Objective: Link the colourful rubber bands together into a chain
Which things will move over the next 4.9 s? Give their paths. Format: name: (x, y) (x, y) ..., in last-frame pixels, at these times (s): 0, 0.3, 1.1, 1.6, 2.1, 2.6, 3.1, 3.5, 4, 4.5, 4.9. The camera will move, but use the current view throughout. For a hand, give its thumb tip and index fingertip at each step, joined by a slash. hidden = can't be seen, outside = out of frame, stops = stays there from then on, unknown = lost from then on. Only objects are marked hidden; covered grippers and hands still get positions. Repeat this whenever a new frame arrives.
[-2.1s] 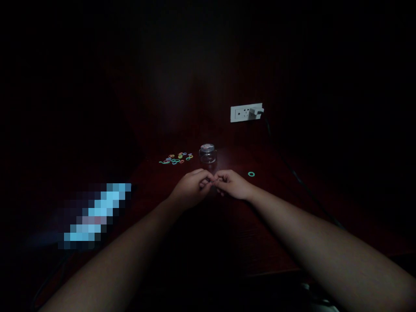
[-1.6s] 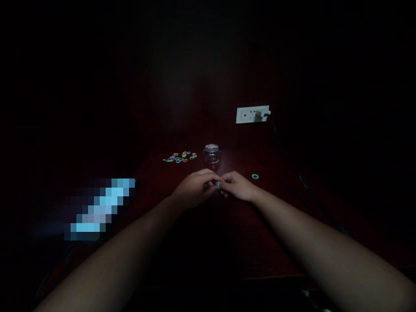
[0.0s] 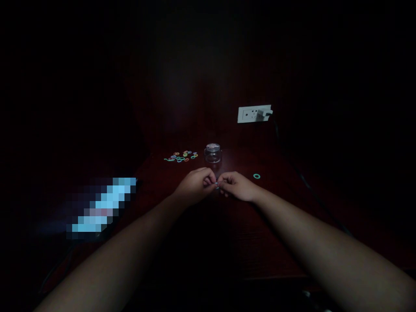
light blue rubber band chain: (217, 185) (217, 185) (217, 181) (220, 183) (221, 188) (219, 190) (223, 192) (224, 194) (224, 194) (225, 192) (221, 183)
left hand: (215, 185)/(215, 184) (216, 185)/(213, 183) (213, 179)/(212, 180) (221, 185)/(219, 186) (220, 189)/(215, 195) (219, 185)/(210, 196) (224, 199)/(216, 204) (224, 203)/(215, 203) (223, 203)/(218, 201) (223, 201)/(224, 197) (221, 188)/(219, 186)
right hand: (217, 185)/(219, 189) (218, 186)/(219, 188) (221, 188)/(222, 186) (222, 185)/(227, 186) (222, 186)/(227, 189) (217, 184)/(225, 191) (217, 178)/(228, 192) (218, 178)/(229, 192) (216, 181)/(227, 195) (218, 179)/(223, 192) (219, 175)/(224, 181)

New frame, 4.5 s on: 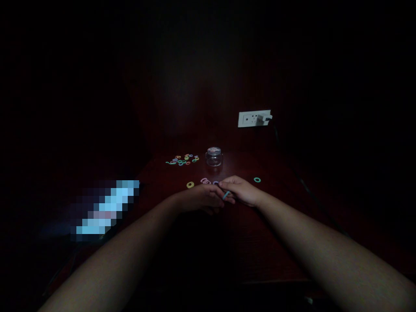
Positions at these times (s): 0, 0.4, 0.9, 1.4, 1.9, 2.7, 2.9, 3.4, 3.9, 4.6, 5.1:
light blue rubber band chain: (226, 195) (222, 186) (219, 185) stops
left hand: (225, 204)/(225, 201) (222, 191)/(220, 190) (220, 187)/(219, 188) stops
right hand: (219, 183)/(225, 196) (221, 178)/(225, 184) (218, 183)/(222, 187) (218, 186)/(222, 189) (218, 188)/(222, 187) (217, 193)/(222, 189) (218, 188)/(220, 188) (217, 187)/(217, 187) (218, 190)/(224, 190) (219, 185)/(221, 188) (217, 189)/(223, 190)

